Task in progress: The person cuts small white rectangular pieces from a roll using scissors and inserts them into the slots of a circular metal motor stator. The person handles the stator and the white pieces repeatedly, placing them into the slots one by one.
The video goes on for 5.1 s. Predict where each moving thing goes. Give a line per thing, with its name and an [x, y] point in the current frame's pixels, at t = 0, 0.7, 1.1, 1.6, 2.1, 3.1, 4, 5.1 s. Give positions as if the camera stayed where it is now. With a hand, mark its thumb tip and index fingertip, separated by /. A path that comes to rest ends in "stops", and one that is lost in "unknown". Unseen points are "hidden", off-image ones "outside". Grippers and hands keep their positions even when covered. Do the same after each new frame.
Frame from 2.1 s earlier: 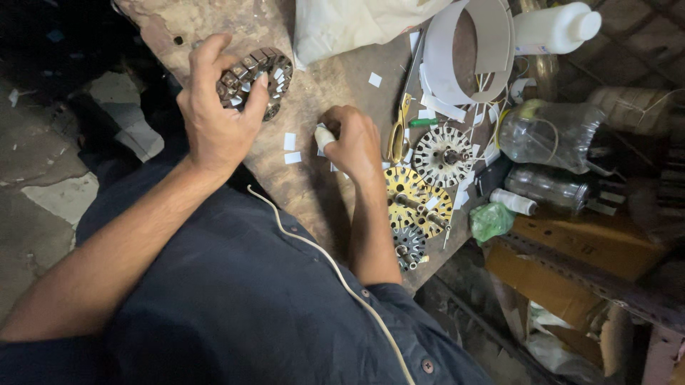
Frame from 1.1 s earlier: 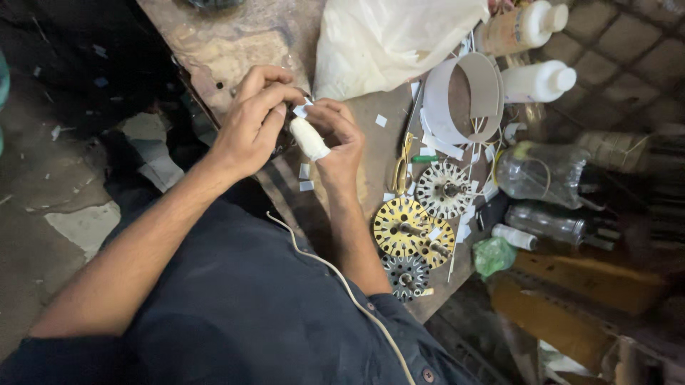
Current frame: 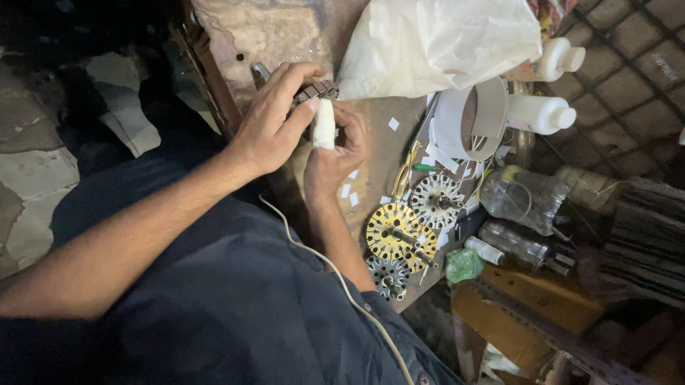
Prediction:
dark metal motor stator: [307, 96] [310, 98] [319, 105] [320, 112] [326, 113] [312, 113] [339, 139] [339, 122]
left hand: [310, 104]/[319, 69] [314, 108]/[321, 73] [326, 112]/[323, 77] [326, 112]/[323, 89] [327, 115]/[326, 90] [321, 114]/[306, 84] [367, 147]/[379, 134] [350, 128]/[360, 97]
right hand: [320, 114]/[324, 108] [310, 139]/[324, 108] [307, 142]/[325, 117] [326, 158]/[336, 130] [308, 200]/[354, 141] [377, 114]/[365, 77] [409, 144]/[388, 112] [406, 130]/[385, 105]

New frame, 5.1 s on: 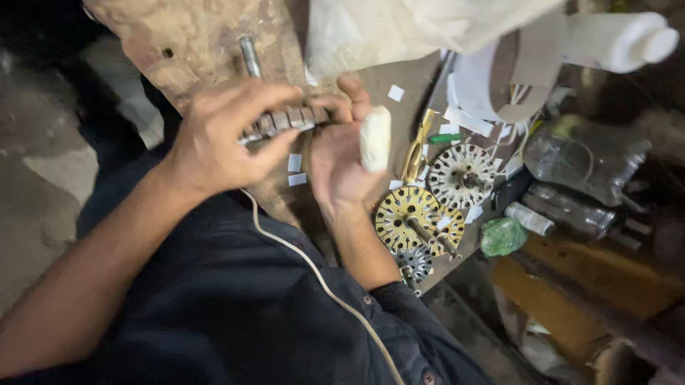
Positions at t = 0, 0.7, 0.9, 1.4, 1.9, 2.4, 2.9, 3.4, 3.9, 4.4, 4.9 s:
dark metal motor stator: [280, 122] [269, 133] [267, 131] [254, 107] stops
bunch of white paper pieces: [296, 170] [296, 170] [296, 170] [343, 188] [341, 190] [316, 188] [285, 192] [284, 185] [285, 179] [284, 172] [264, 183]
left hand: [289, 133]/[288, 93] [263, 133]/[263, 68] [262, 136]/[252, 71] [241, 126]/[210, 52] [183, 145]/[185, 137] [240, 174]/[264, 197] [245, 170]/[271, 195] [245, 168]/[274, 196] [244, 169]/[273, 200] [245, 169]/[275, 199] [250, 169]/[276, 194]
right hand: [371, 124]/[342, 88] [374, 168]/[381, 139] [324, 188]/[330, 169] [342, 203]/[361, 177] [349, 219]/[368, 179] [331, 210]/[326, 170] [308, 216]/[306, 173] [303, 225]/[305, 182] [306, 225]/[314, 187] [282, 214]/[294, 162] [269, 222]/[240, 191]

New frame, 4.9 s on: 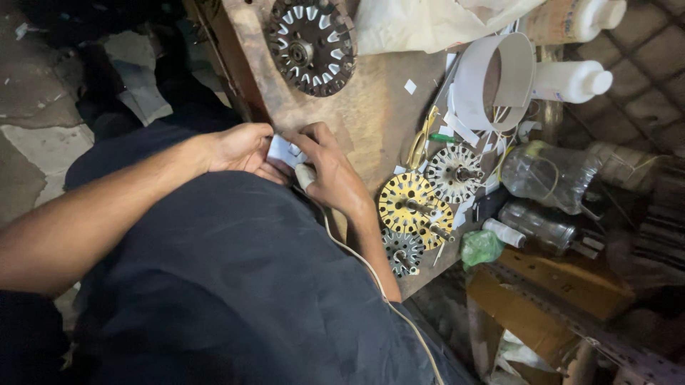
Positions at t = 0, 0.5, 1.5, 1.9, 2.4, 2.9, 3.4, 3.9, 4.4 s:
dark metal motor stator: [310, 45] [310, 45] [310, 45] [310, 45] [310, 45] [310, 45] [301, 39] outside outside
bunch of white paper pieces: [285, 153] [246, 161] hidden hidden hidden hidden hidden hidden hidden
left hand: [276, 136]/[296, 165] [261, 138]/[271, 156] outside [475, 16]/[504, 20] [202, 79]/[216, 56] [148, 199]/[137, 190] [143, 85]/[125, 48] [233, 99]/[230, 74] [317, 75]/[323, 50]
right hand: [301, 168]/[283, 132] [294, 168]/[290, 126] [329, 140]/[335, 120] [328, 135]/[334, 115] [361, 120]/[372, 103] [386, 69]/[401, 42] [313, 22]/[319, 9] outside [428, 80]/[449, 59]

